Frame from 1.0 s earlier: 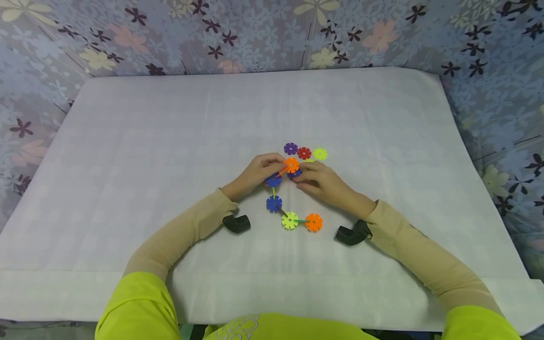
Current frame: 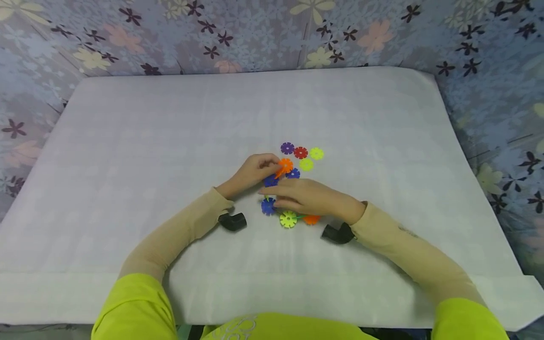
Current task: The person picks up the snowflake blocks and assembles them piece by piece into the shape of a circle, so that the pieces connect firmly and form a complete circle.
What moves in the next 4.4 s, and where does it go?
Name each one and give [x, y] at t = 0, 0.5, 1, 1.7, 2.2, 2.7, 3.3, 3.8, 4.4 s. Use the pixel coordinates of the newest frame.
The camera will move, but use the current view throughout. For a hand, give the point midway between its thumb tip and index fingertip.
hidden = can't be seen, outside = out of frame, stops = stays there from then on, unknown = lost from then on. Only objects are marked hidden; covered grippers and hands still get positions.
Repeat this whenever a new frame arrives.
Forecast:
right hand: [278, 199] [280, 201] [281, 197] [298, 170] [301, 177] [306, 161] [304, 165] [302, 168] [301, 162]

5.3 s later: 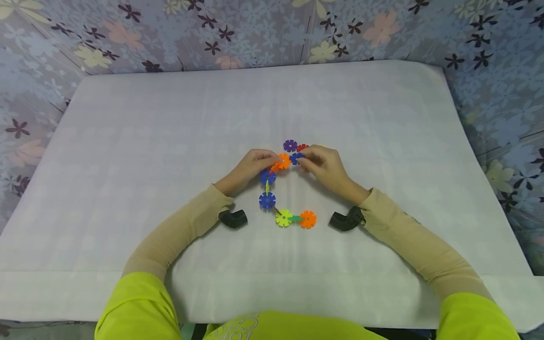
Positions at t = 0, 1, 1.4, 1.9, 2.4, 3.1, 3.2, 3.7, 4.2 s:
neon yellow snowflake block: hidden hidden hidden [309, 162] [310, 160] [303, 155] stops
right hand: [306, 161] [303, 167] [303, 168] [317, 160] [312, 162] [307, 157] [307, 158] [308, 154] [304, 158]

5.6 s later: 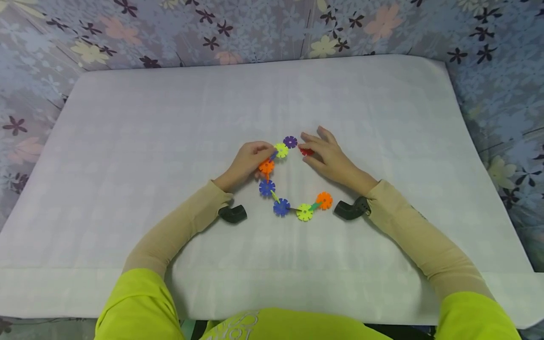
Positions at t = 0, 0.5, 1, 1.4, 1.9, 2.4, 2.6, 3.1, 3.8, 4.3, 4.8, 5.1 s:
multicolored snowflake block chain: [281, 206] [281, 208] [281, 209] [283, 212] [283, 212] [287, 211] [291, 211] [293, 211] stops
blue snowflake block: [274, 156] [276, 160] [277, 162] [278, 164] [277, 163] [273, 161] [274, 162] [273, 164] [273, 168] stops
red snowflake block: [306, 150] [313, 150] [300, 155] [298, 157] [295, 156] [289, 150] [288, 149] [288, 152] [290, 158] stops
purple snowflake block: [290, 142] [290, 142] [290, 142] [290, 142] [290, 142] [298, 154] [304, 154] [304, 156] hidden hidden hidden hidden
neon yellow snowflake block: [319, 148] [319, 148] [319, 148] [319, 148] [319, 148] [319, 148] [319, 148] [320, 150] [304, 155] stops
left hand: [284, 152] [287, 156] [288, 157] [290, 159] [288, 160] [282, 157] [282, 157] [282, 158] [286, 161] stops
right hand: [308, 152] [314, 150] [309, 158] [306, 161] [300, 155] [306, 159] [308, 156] [324, 150] [313, 151] [315, 152] [316, 155] [314, 157]

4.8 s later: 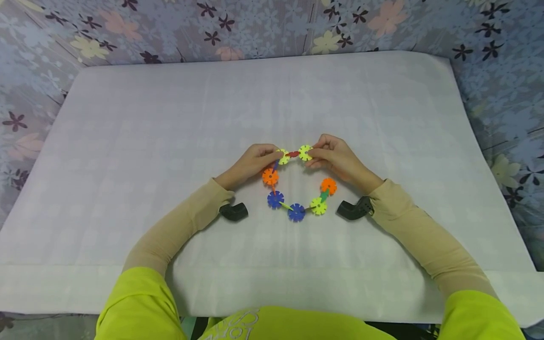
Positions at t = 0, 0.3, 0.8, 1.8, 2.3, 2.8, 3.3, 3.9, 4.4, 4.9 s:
multicolored snowflake block chain: [297, 212] [296, 212] [301, 217] [301, 217] [301, 217] [301, 218] [302, 217] [309, 208] stops
blue snowflake block: [275, 165] [276, 168] [269, 179] stops
neon yellow snowflake block: [283, 157] [284, 159] [273, 169] [270, 170] stops
red snowflake block: [293, 154] [293, 157] [281, 160] stops
neon yellow snowflake block: [305, 153] [304, 155] [291, 154] stops
right hand: [318, 152] [316, 155] [305, 153] [311, 163] [311, 164] [308, 165] [318, 169] [318, 163] [316, 159] [313, 161]

